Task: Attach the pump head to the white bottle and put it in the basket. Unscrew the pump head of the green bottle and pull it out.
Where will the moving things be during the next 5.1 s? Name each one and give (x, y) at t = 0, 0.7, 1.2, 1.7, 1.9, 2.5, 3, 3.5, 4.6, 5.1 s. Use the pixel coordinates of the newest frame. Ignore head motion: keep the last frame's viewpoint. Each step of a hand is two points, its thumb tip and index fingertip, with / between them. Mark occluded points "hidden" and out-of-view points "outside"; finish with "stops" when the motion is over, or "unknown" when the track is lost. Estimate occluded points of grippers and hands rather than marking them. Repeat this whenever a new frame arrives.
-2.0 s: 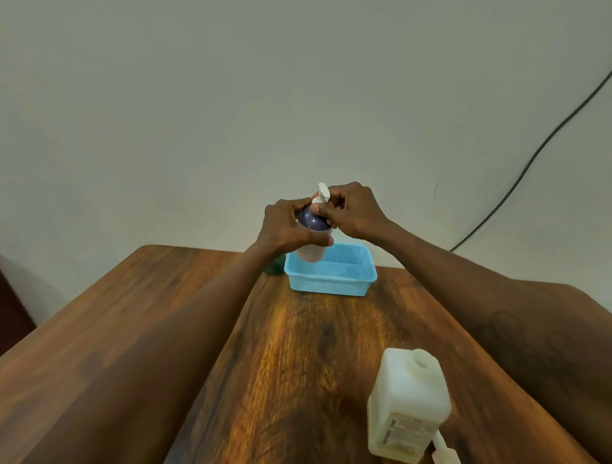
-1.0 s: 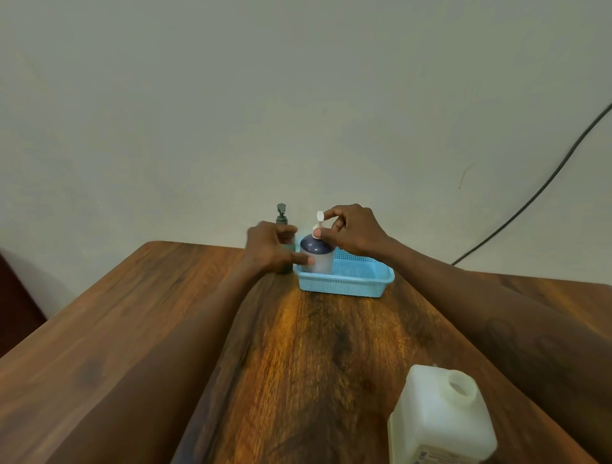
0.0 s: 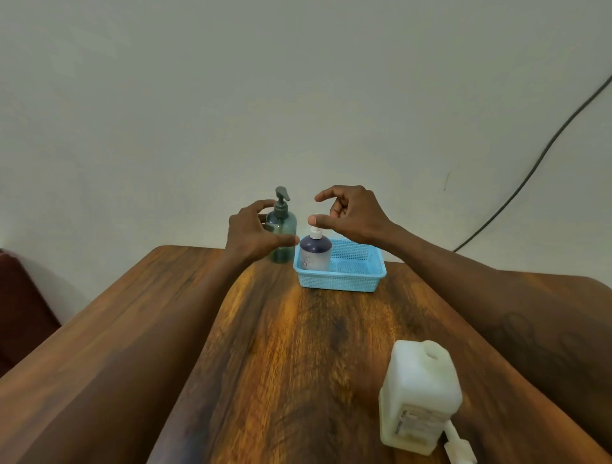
dark green pump head with yellow tube: (281, 203) (374, 295) (372, 344) (350, 365) (341, 377) (337, 410) (350, 399) (352, 413) outside outside
left hand: (299, 237)/(275, 206) (379, 367)/(351, 305) (384, 451)/(378, 383) (347, 460)/(329, 371) (330, 460)/(320, 373) (317, 456)/(317, 380) (273, 422)/(268, 359) (276, 408)/(261, 350) (325, 428)/(307, 359) (380, 414)/(349, 327)
right hand: (311, 216)/(317, 201) (335, 315)/(360, 320) (353, 361)/(342, 318) (312, 384)/(325, 307) (308, 391)/(322, 343) (312, 416)/(309, 389) (328, 399)/(327, 369) (329, 393)/(343, 381) (333, 435)/(347, 437) (405, 387)/(432, 340)

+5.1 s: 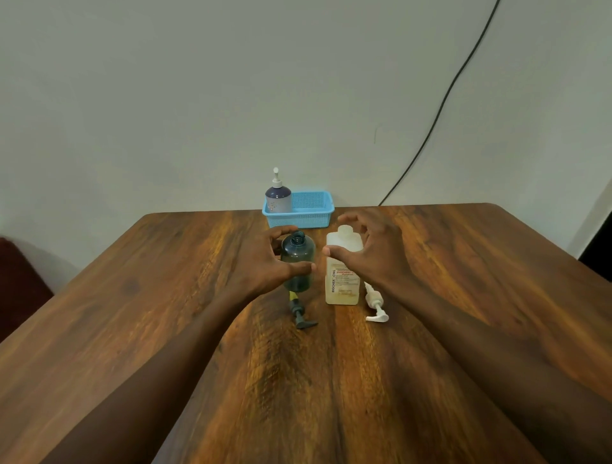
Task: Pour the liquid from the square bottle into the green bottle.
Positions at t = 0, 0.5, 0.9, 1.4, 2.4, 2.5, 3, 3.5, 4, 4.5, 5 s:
green bottle: (297, 261) (309, 257) (315, 256) (330, 258) (333, 261) (332, 261) (331, 260) (330, 261) (328, 263) stops
square translucent white bottle: (343, 267) (346, 264) (361, 236) (378, 219) (387, 212) (387, 211) (386, 210) stops
left hand: (313, 265)/(294, 225) (324, 259)/(306, 228) (333, 255)/(317, 223) (350, 259)/(334, 223) (353, 258)/(335, 225) (352, 258)/(334, 225) (351, 258)/(332, 224) (351, 259)/(331, 224) (348, 262)/(331, 228) (347, 264)/(333, 232) (347, 267)/(333, 233)
right hand: (325, 246)/(342, 220) (332, 267)/(349, 230) (343, 244)/(362, 208) (356, 234)/(369, 200) (365, 234)/(360, 197) (365, 233)/(360, 196) (366, 233)/(360, 195) stops

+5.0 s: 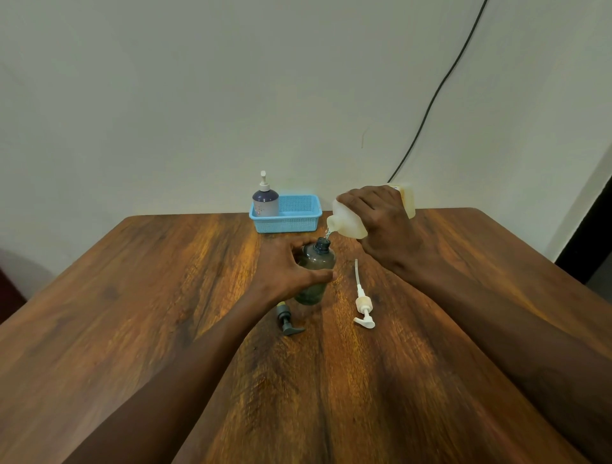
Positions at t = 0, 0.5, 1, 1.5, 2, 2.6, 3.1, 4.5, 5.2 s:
right hand: (357, 235)/(345, 198) (359, 234)/(346, 197) (359, 235)/(345, 198) (357, 235)/(344, 199) (358, 235)/(344, 201) (360, 236)/(343, 201) (360, 235)/(342, 203) (361, 233)/(339, 207) (351, 231)/(332, 212)

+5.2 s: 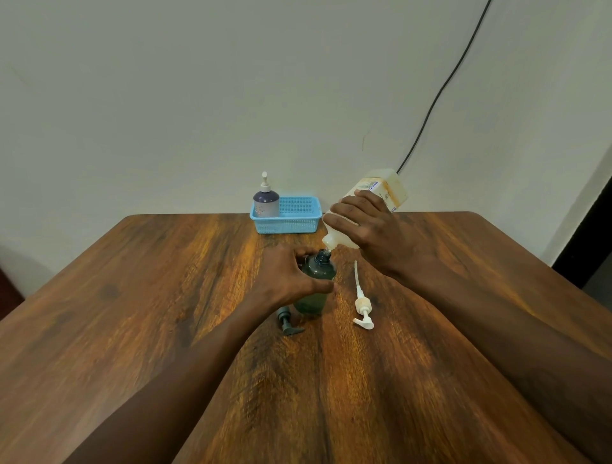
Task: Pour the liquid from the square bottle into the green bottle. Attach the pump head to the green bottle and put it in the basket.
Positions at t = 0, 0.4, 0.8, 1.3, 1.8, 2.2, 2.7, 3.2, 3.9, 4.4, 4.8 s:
green bottle: (316, 281) (317, 282) (319, 278) (333, 273) (339, 273) (310, 274) (244, 276) (230, 283) (259, 282) (266, 280) (269, 272)
dark green pump head with yellow tube: (284, 316) (284, 316) (284, 316) (284, 316) (284, 316) (284, 316) (284, 316) (269, 264) (283, 194) (271, 218) (269, 231)
square translucent white bottle: (365, 209) (364, 211) (360, 236) (394, 259) (401, 267) (394, 263) stops
left hand: (335, 281)/(317, 247) (334, 281)/(320, 251) (337, 278)/(324, 250) (354, 275)/(340, 245) (361, 275)/(345, 245) (331, 275)/(315, 244) (262, 277)/(243, 248) (247, 282)/(230, 254) (274, 279)/(258, 250) (282, 276)/(264, 246) (286, 265)/(270, 233)
right hand: (351, 232)/(333, 213) (348, 234)/(331, 215) (341, 252)/(340, 216) (378, 260)/(401, 226) (385, 267)/(399, 233) (345, 253)/(354, 209) (288, 294)/(266, 286) (274, 274)/(258, 259) (280, 204)/(279, 181) (270, 230)/(265, 207) (273, 237)/(263, 222)

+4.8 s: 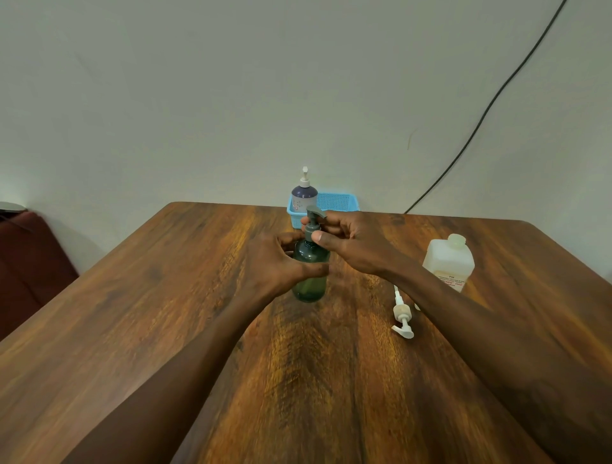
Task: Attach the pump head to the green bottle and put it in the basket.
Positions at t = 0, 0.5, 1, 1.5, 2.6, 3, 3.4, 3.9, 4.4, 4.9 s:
green bottle: (310, 270) (319, 272) (323, 270) (331, 259) (334, 251) (330, 247) (335, 253) (339, 242) (339, 193) (343, 187)
dark green pump head with yellow tube: (313, 229) (327, 229) (333, 225) (341, 215) (343, 207) (343, 204) (341, 215) (347, 211) (345, 159) (347, 164)
left hand: (329, 265)/(314, 231) (336, 266)/(325, 237) (341, 265)/(326, 237) (351, 256)/(335, 225) (356, 247)/(333, 218) (354, 245)/(332, 217) (352, 248)/(334, 221) (361, 235)/(336, 208) (358, 189)/(344, 174) (356, 186)/(348, 175)
right hand: (316, 235)/(307, 219) (312, 241)/(335, 231) (318, 236)/(332, 204) (332, 227)/(342, 190) (335, 220)/(346, 194) (330, 214)/(340, 171) (343, 190)/(332, 191) (344, 182)/(361, 203) (336, 169)/(343, 160) (339, 171)/(345, 165)

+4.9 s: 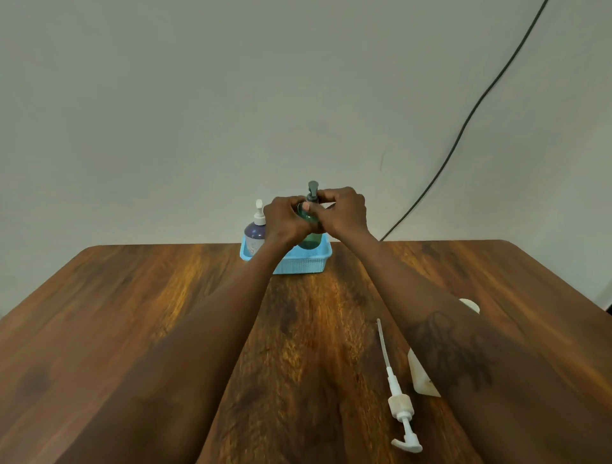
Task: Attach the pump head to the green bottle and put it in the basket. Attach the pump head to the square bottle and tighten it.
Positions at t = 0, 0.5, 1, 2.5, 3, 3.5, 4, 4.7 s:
green bottle: (310, 225) (311, 242) stops
dark green pump head with yellow tube: (313, 196) (313, 217) (314, 223) stops
square translucent white bottle: (440, 352) (440, 352) (440, 352) (453, 342) (410, 261) (318, 322) (318, 331) (345, 327)
white pump head with tube: (401, 406) (401, 406) (401, 406) (400, 401) (396, 368) (401, 270) (411, 214) (404, 208)
left hand: (325, 224)/(314, 210) (321, 244)/(312, 237) (320, 262)/(296, 240) (486, 372)/(446, 308) (432, 269)/(389, 226) (345, 335)/(309, 275) (337, 340)/(314, 285) (368, 335)/(337, 278)
right hand: (303, 206)/(310, 197) (305, 223)/(314, 220) (324, 245)/(321, 238) (420, 428)/(386, 410) (402, 378)/(389, 380) (404, 274)/(400, 259) (429, 204)/(425, 179) (429, 200)/(424, 176)

